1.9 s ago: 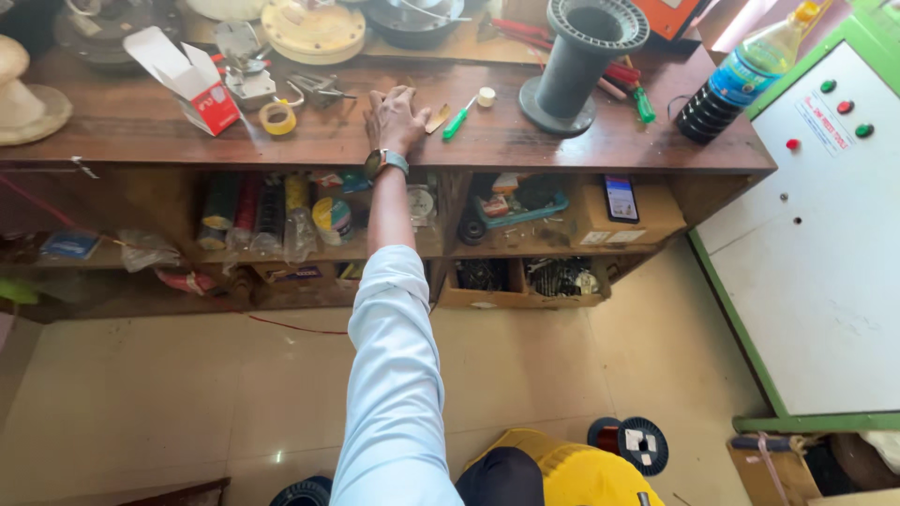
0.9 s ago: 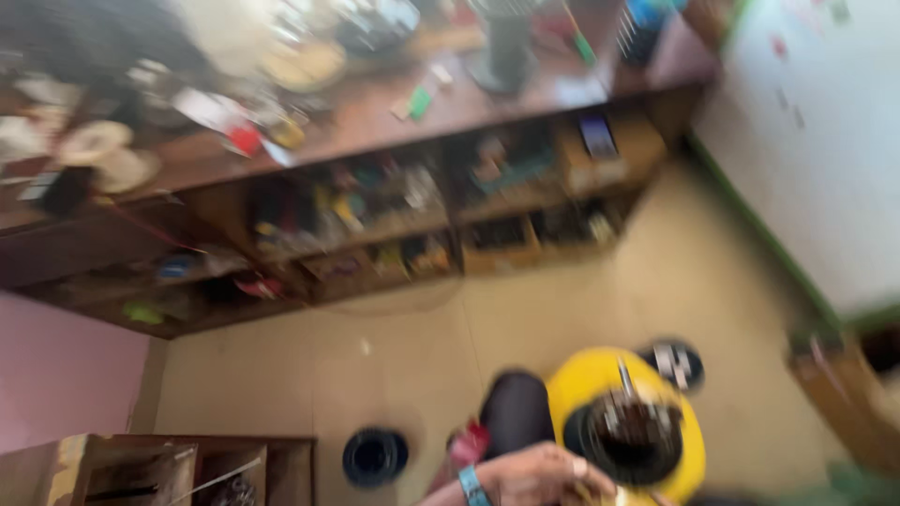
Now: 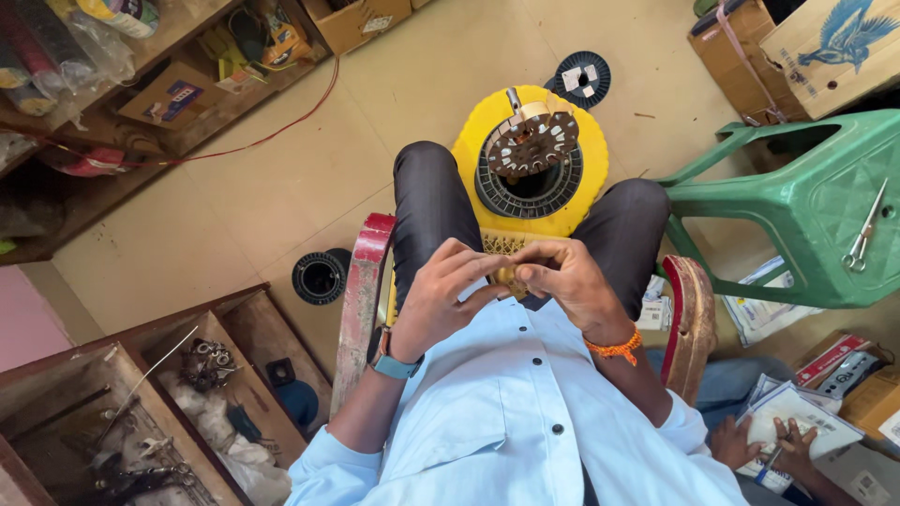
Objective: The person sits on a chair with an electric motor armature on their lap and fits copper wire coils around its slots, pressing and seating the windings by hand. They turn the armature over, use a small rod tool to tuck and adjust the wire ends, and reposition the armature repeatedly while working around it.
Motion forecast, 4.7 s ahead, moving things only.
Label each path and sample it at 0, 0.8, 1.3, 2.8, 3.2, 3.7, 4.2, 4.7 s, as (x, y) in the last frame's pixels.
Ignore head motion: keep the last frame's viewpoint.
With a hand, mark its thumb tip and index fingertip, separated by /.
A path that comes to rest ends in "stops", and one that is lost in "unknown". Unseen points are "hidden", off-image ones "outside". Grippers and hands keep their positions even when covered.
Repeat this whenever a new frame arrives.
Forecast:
small tan insulation strip: (506, 273) (488, 121) (499, 117) (512, 115) (512, 116) (499, 114) stops
left hand: (507, 291)/(508, 257) (491, 129)/(484, 105) (495, 125)/(487, 103) (511, 123)/(510, 104) (513, 128)/(512, 105) (482, 140)/(471, 104) (494, 124)/(489, 106) (488, 122)/(486, 108)
right hand: (520, 272)/(508, 264) (576, 236)/(557, 242) (580, 227)/(560, 235) (618, 218)/(589, 224) (629, 217)/(597, 222) (624, 214)/(594, 220) (626, 215)/(594, 220) (633, 213)/(600, 219)

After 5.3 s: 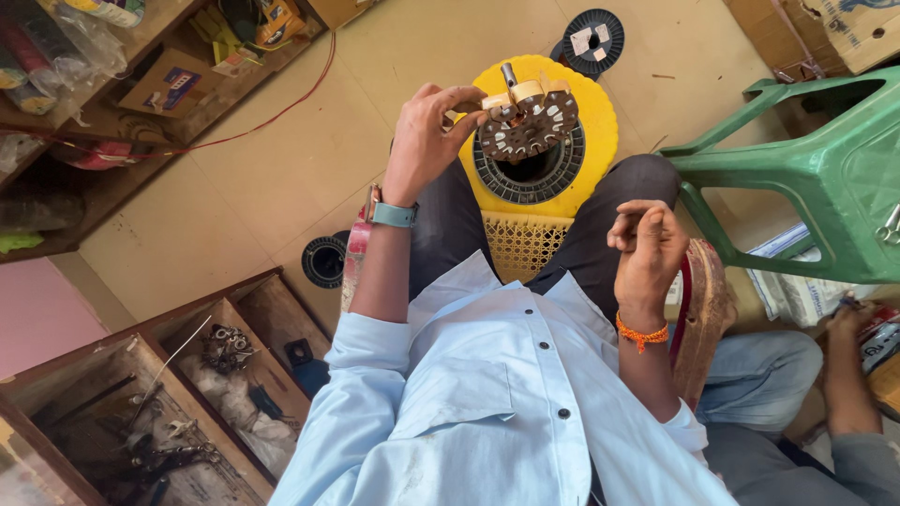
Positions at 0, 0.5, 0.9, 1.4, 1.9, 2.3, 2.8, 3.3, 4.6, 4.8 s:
left hand: (485, 115)/(482, 94) (482, 116)/(480, 97) (482, 116)/(479, 95) (483, 114)/(478, 94) (495, 123)/(485, 105) (496, 120)/(485, 95) (500, 107)/(491, 83) (507, 108)/(511, 92) (520, 113)/(505, 91) (521, 112)/(505, 93)
right hand: (660, 211)/(623, 214) (680, 208)/(642, 209) (691, 205)/(651, 207) (700, 206)/(661, 207) (695, 207)/(656, 206) (695, 205)/(656, 207) (694, 205)/(655, 207) (706, 207)/(664, 207) (700, 201)/(658, 203) (690, 200)/(649, 203)

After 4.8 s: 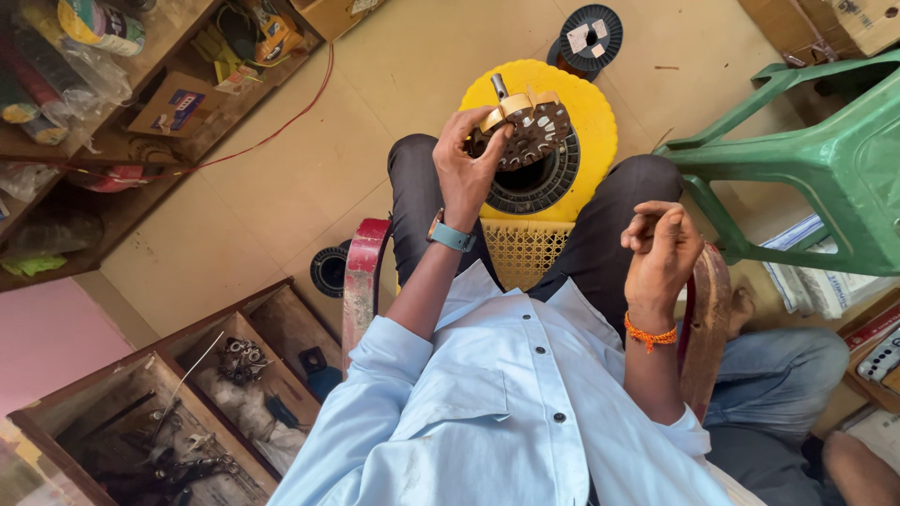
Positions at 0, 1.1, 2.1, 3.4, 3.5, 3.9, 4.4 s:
motor armature with steel shaft: (523, 131) (525, 128) (526, 128) (530, 131) (526, 132) (508, 159) (522, 174)
left hand: (507, 128)/(490, 110) (492, 140)/(451, 93) (494, 139)/(477, 102) (507, 168)/(494, 170) (509, 171)/(494, 172) (473, 175)/(463, 158) (514, 136)/(523, 106)
right hand: (679, 211)/(640, 213) (708, 210)/(666, 210) (698, 203)/(659, 204) (600, 215)/(590, 213) (592, 215)/(584, 213) (582, 179)/(590, 154) (520, 258)/(521, 225)

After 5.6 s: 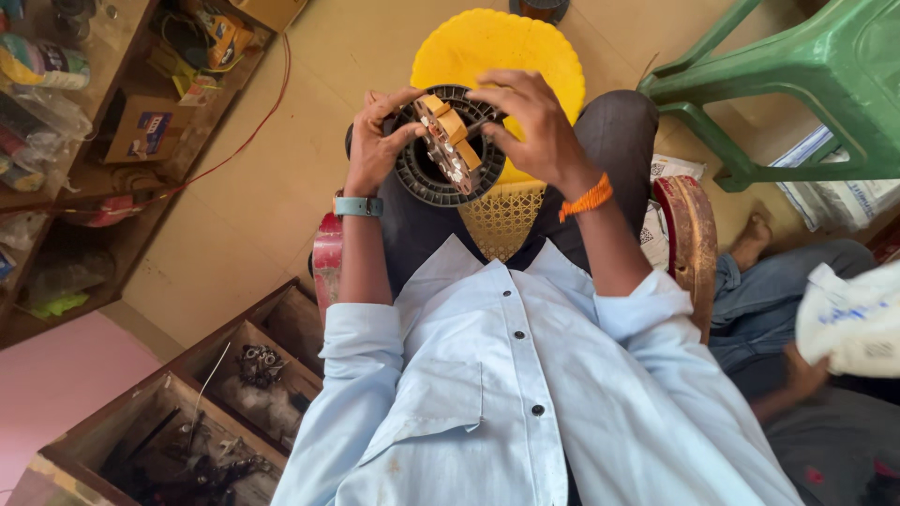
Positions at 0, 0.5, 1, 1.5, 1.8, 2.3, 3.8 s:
motor armature with steel shaft: (447, 142) (453, 124) (458, 140) (458, 140) (463, 137) (460, 140) (456, 132)
thin copper wire: hidden (471, 65) (430, 67) (437, 42) (438, 37) (498, 20) (524, 218)
left hand: (432, 131)/(421, 91) (430, 131)/(404, 106) (396, 139)/(410, 101) (418, 83)/(429, 88) (444, 86)/(457, 78) (451, 87)/(474, 66) (430, 103)/(438, 97)
right hand: (485, 130)/(477, 104) (476, 66)/(474, 60) (430, 62)/(429, 52) (439, 35)/(445, 20) (436, 29)/(444, 11) (507, 8)/outside (530, 218)/(531, 219)

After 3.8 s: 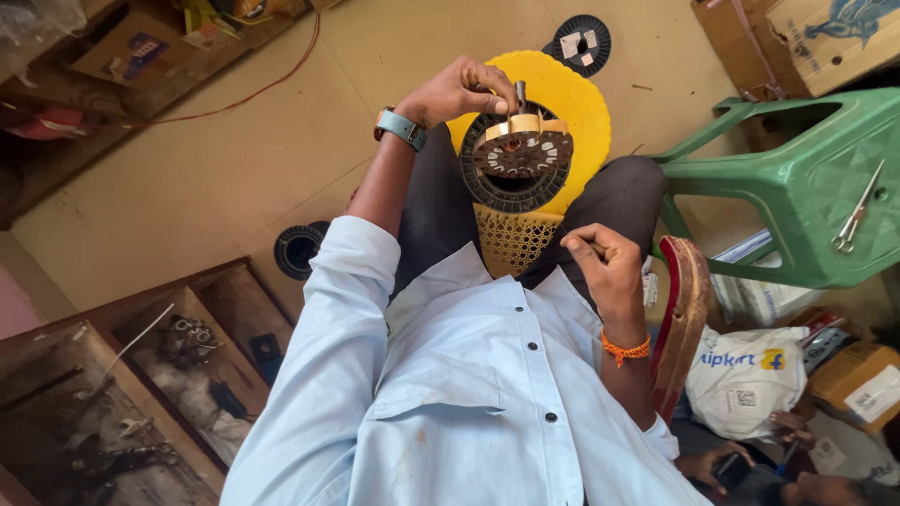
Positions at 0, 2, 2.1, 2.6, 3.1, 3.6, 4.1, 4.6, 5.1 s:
thin copper wire: (561, 239) hidden (483, 39) (526, 14) (523, 193) (543, 226) (550, 216) (541, 229) (618, 203)
left hand: (511, 113)/(517, 110) (520, 141)/(508, 112) (486, 107)/(493, 87) (514, 76)/(522, 38) (498, 115)/(506, 84) (477, 87)/(477, 65) (494, 118)/(502, 116) (493, 118)/(502, 116) (533, 147)/(517, 103)

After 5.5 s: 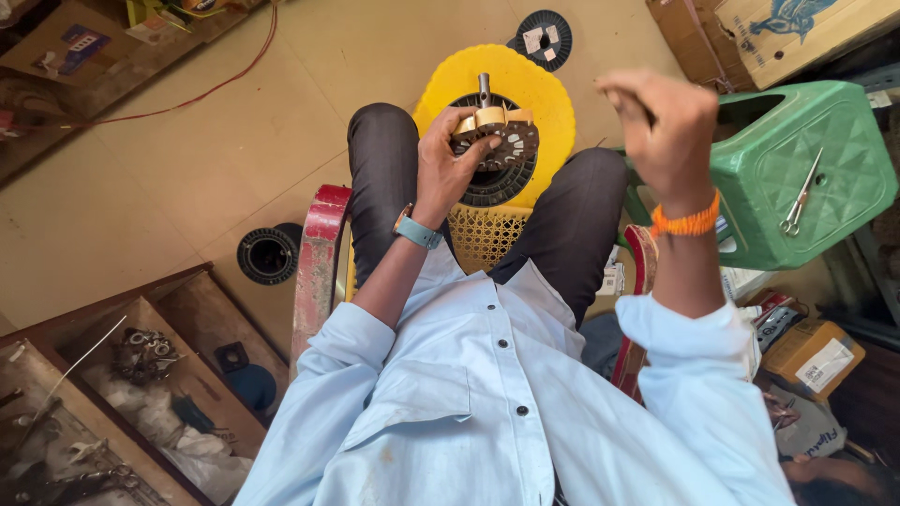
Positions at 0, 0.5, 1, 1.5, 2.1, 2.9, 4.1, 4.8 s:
thin copper wire: (595, 87) (477, 18) (457, 77) (462, 119) (470, 178) (490, 209) (483, 68) (510, 82)
left hand: (496, 139)/(481, 116) (501, 143)/(485, 121) (430, 84)/(433, 73) (476, 87)/(470, 41) (447, 80)/(451, 46) (486, 158)/(477, 106) (497, 146)/(486, 121) (477, 155)/(482, 112)
right hand: (617, 89)/(605, 88) (481, 18)/(481, 11) (450, 72)/(450, 61) unknown

